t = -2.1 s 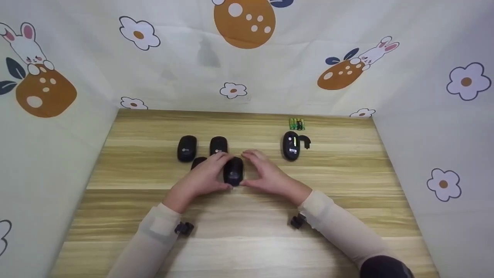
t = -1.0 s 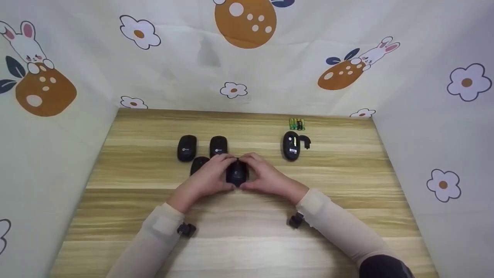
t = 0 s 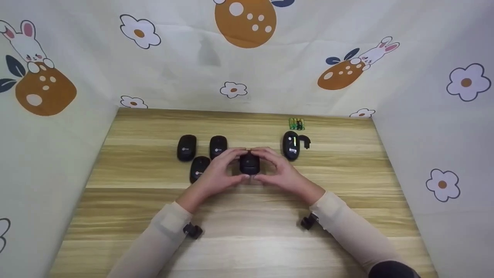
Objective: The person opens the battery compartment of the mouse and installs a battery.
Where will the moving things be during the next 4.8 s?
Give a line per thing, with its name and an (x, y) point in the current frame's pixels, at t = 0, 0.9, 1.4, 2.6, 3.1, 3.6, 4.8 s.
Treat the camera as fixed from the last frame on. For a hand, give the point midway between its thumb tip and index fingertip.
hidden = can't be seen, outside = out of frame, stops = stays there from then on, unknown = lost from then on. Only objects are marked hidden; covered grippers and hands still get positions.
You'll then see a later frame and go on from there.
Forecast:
black wireless mouse: (249, 163) (255, 160) (257, 160) (259, 162) (259, 166) stops
left hand: (245, 166) (252, 163) (254, 163) stops
right hand: (250, 168) (256, 162) (257, 163) (260, 159) stops

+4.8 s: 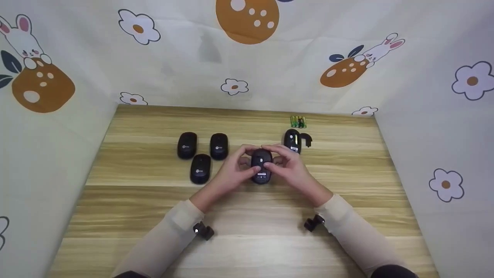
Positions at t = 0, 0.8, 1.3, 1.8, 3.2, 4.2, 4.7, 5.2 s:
black battery cover: (263, 152) (264, 150) (270, 146) (285, 140) (323, 135) (323, 138) stops
right hand: (261, 158) (264, 156) (269, 150) (284, 143) (321, 138) stops

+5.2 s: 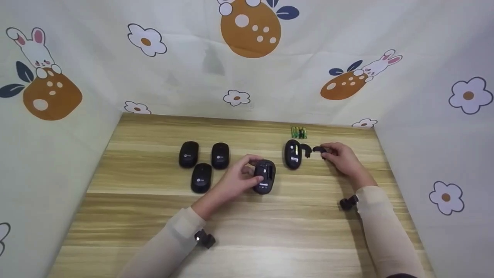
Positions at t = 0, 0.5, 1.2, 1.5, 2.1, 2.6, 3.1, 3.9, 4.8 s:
right hand: (319, 152) (319, 151) (311, 138) (305, 133) (301, 134) (301, 134) (304, 136) (309, 134) (293, 141)

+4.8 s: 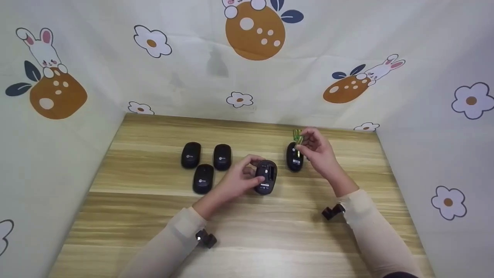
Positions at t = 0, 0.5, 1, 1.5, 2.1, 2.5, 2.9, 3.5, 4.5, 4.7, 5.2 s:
black wireless mouse: (266, 177) (266, 177) (265, 177) (266, 177) (266, 176) (266, 175) (267, 174) (268, 175) (266, 169) (266, 168) (270, 164)
green and yellow battery: (299, 141) (288, 151) (276, 161) (273, 168) (273, 172) (272, 172) (273, 170) (274, 172) (269, 164) (270, 162) (274, 159)
right hand: (295, 143) (285, 151) (274, 161) (271, 165) (269, 168) (269, 169) (268, 165) (269, 166) (266, 173) (266, 172) (270, 168)

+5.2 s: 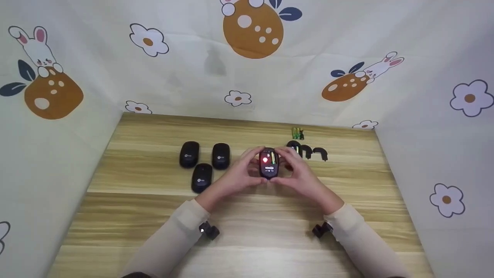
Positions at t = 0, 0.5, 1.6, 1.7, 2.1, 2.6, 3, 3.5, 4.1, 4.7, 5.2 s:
left hand: (262, 166) (265, 160) (270, 158) (270, 159) (270, 160) (270, 160) (269, 159) (264, 158) (241, 153) (219, 154) (215, 155)
right hand: (269, 167) (271, 162) (274, 160) (274, 160) (273, 161) (274, 161) (273, 161) (271, 160) (252, 158) (232, 157) (223, 158)

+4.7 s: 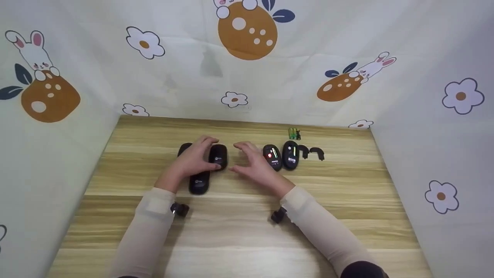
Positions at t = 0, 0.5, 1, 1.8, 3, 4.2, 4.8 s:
black wireless mouse: (218, 157) (218, 157) (218, 158) (232, 156) (252, 165) (259, 169) (259, 170)
left hand: (217, 155) (212, 157) (215, 161) (227, 157) (247, 166) (254, 172) (254, 172)
right hand: (229, 158) (221, 159) (218, 160) (231, 157) (253, 169) (260, 171) (259, 172)

